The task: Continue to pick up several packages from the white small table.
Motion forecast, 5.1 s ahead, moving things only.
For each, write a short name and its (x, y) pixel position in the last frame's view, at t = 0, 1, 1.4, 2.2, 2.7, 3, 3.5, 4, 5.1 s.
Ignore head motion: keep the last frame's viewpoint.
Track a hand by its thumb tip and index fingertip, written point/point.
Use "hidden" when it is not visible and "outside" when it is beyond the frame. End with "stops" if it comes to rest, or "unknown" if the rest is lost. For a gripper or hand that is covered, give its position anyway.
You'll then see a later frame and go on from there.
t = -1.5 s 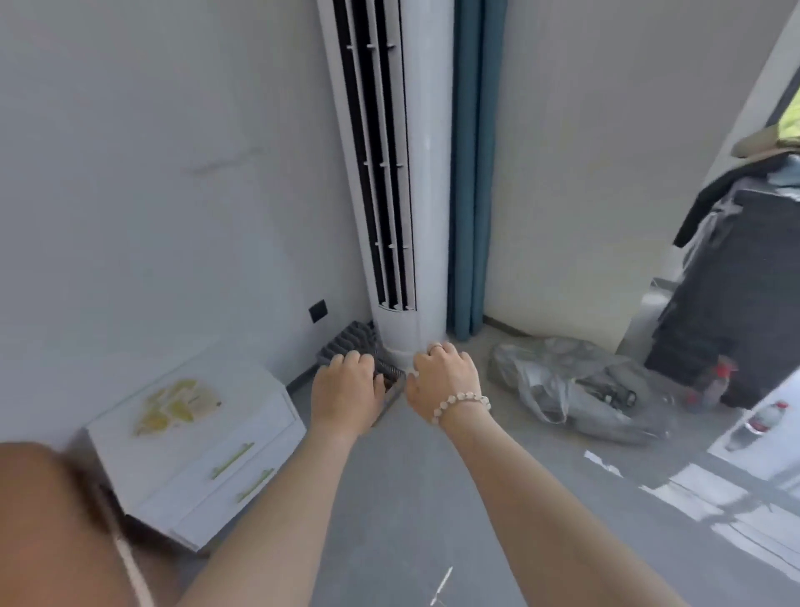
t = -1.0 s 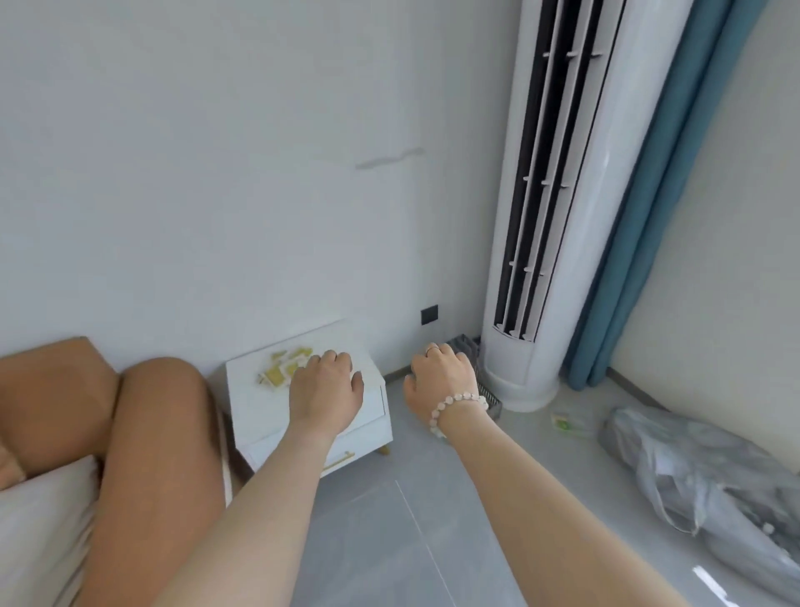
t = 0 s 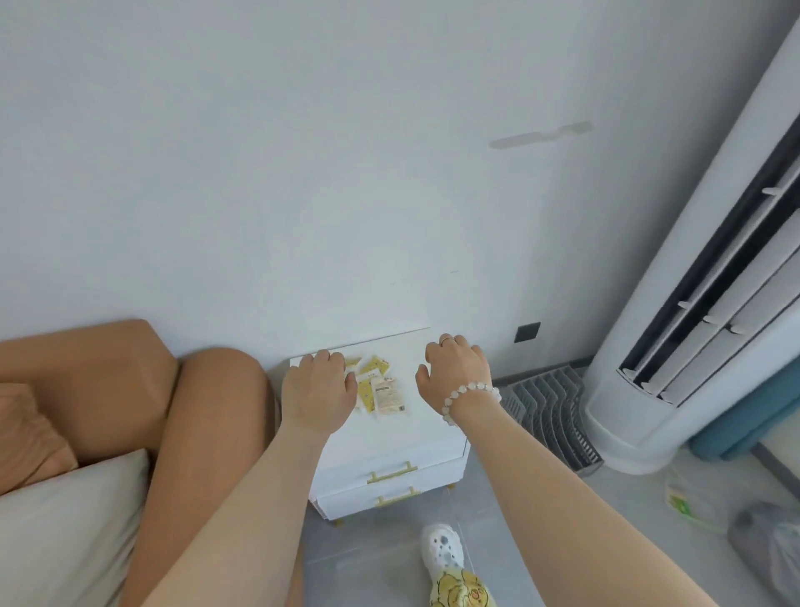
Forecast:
bunch of yellow patterned packets: (364, 390) (364, 390) (364, 390) (343, 388) (343, 398) (336, 414) (342, 410) (343, 360) (499, 302)
bunch of clear packets with printed label on top: (388, 397) (388, 397) (388, 397) (378, 403) (379, 413) (385, 418) (386, 406) (396, 362) (535, 328)
left hand: (344, 389)/(331, 388) (331, 375)/(320, 366) (346, 393)/(320, 373) (355, 394)/(326, 383) (357, 400)/(329, 403) (347, 410)/(328, 414) (347, 403)/(334, 406) (350, 354)/(336, 357) (509, 303)/(504, 296)
right hand: (422, 356)/(430, 354) (405, 362)/(402, 354) (385, 384)/(368, 357) (399, 410)/(381, 387) (380, 416)/(380, 384) (382, 417)/(392, 395) (378, 406)/(394, 409) (388, 351)/(404, 370) (534, 318)/(540, 333)

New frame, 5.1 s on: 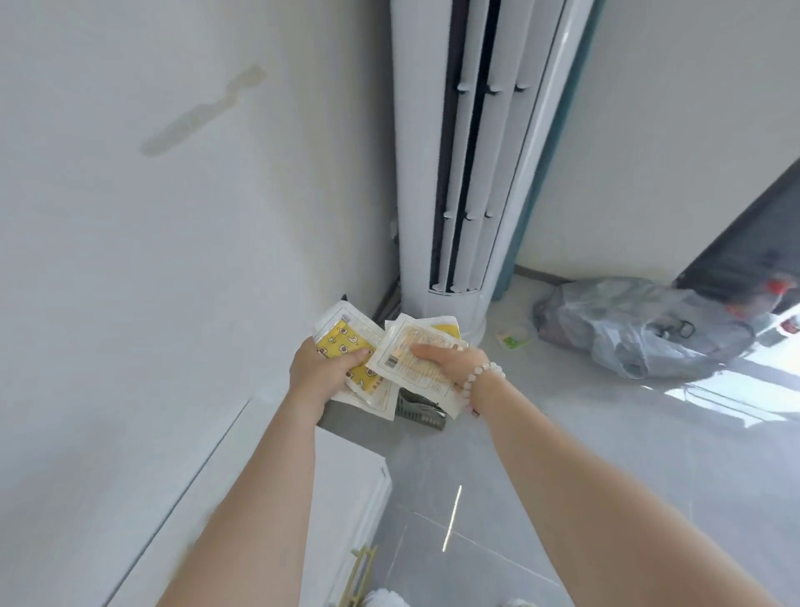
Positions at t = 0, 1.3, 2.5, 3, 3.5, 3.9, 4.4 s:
bunch of yellow patterned packets: (351, 350) outside hidden hidden hidden hidden hidden
bunch of clear packets with printed label on top: (416, 358) outside hidden hidden hidden hidden hidden
left hand: (369, 349)/(354, 341) outside unknown
right hand: (410, 349)/(423, 357) outside unknown

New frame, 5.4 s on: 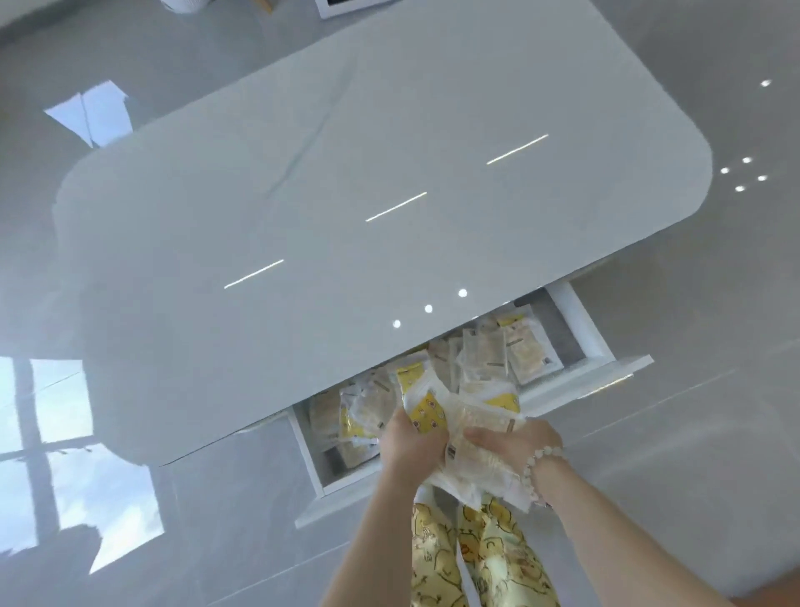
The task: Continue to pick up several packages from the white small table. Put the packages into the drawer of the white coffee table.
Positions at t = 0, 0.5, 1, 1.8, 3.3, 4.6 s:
bunch of yellow patterned packets: (428, 409) (421, 373) (431, 384) (427, 382) hidden hidden
bunch of clear packets with printed label on top: (485, 446) (456, 379) (461, 375) (456, 372) hidden hidden
left hand: (439, 433)/(438, 418) (430, 381)/(418, 373) (433, 384)/(411, 365) (411, 388)/(398, 369) outside unknown
right hand: (459, 426)/(493, 439) (438, 373)/(466, 369) (445, 373)/(483, 363) (456, 361)/(488, 337) outside unknown

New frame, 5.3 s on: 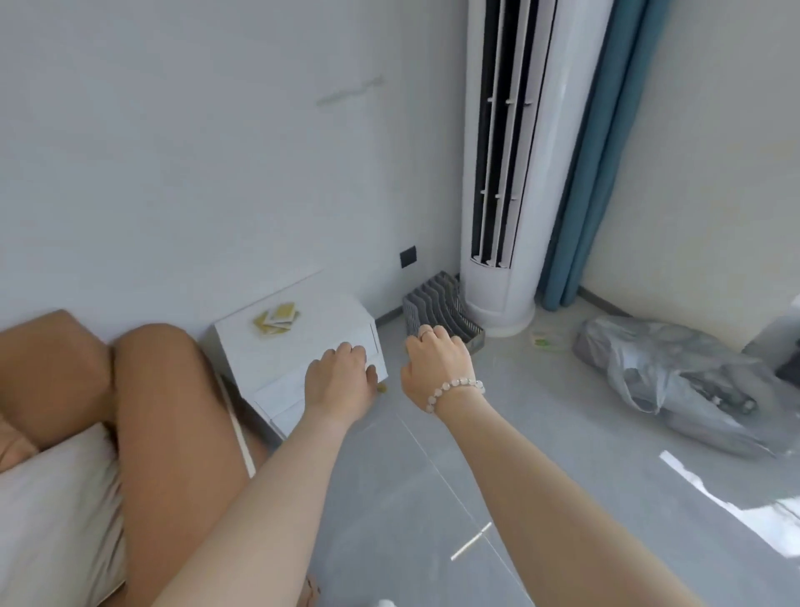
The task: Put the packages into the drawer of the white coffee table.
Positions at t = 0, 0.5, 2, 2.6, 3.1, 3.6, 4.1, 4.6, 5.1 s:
stack of white-edged yellow packets: (284, 314) (284, 314) (284, 314) (284, 314) (279, 319) (286, 316) (294, 302) (303, 307) (322, 309)
left hand: (370, 359)/(361, 356) (313, 303)/(306, 304) (229, 268)/(226, 281) (243, 318)/(246, 328) (270, 336)/(245, 331) (288, 330)/(256, 319) (286, 325)/(264, 317) (260, 334)/(262, 322) (262, 330)/(263, 326)
right hand: (411, 355)/(411, 346) (347, 302)/(350, 298) (268, 246)/(276, 254) (278, 300)/(284, 295) (274, 335)/(273, 307) (282, 313)/(279, 307) (295, 305)/(293, 303) (303, 309)/(301, 306) (314, 308)/(318, 312)

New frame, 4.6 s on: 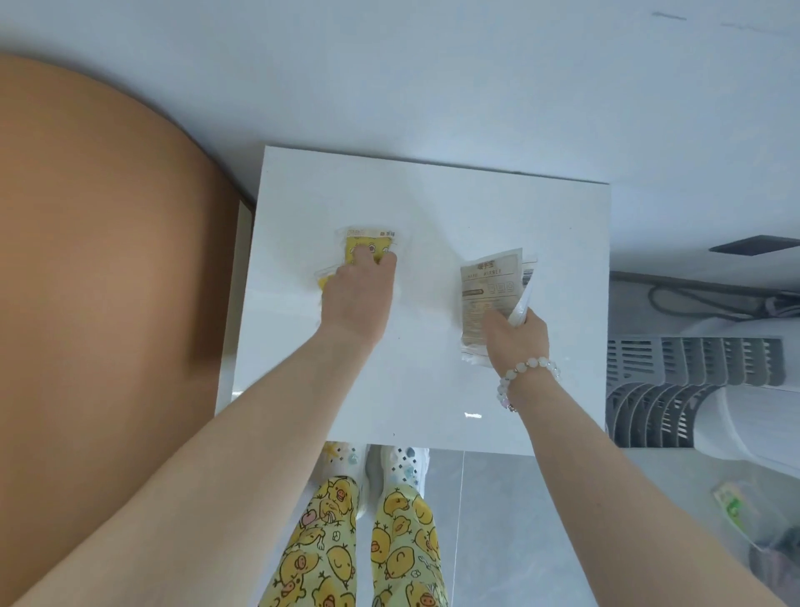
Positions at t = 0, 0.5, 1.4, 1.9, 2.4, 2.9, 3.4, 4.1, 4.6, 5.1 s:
small bunch of yellow packets: (365, 253) (377, 356) hidden hidden hidden hidden hidden hidden hidden hidden
stack of white-edged yellow packets: (495, 298) (541, 374) outside outside outside hidden hidden hidden hidden hidden
left hand: (356, 294)/(379, 251) (355, 363)/(369, 334) outside outside unknown
right hand: (493, 320)/(499, 328) (527, 394)/(523, 387) outside outside unknown

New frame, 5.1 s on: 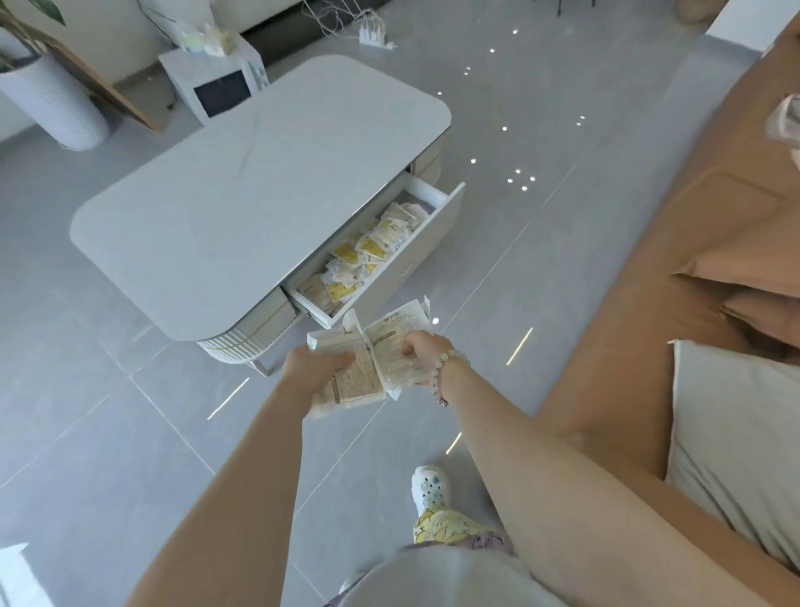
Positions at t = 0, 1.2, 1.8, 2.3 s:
small bunch of yellow packets: (348, 370) (363, 214) (379, 165) (384, 158)
stack of white-edged yellow packets: (400, 344) (406, 203) (415, 153) (413, 138)
left hand: (352, 354)/(337, 351) (372, 200)/(361, 200) (384, 155)/(376, 154) (387, 145)/(377, 155)
right hand: (403, 353)/(404, 357) (407, 200)/(409, 215) (417, 155)/(420, 162) (413, 137)/(413, 143)

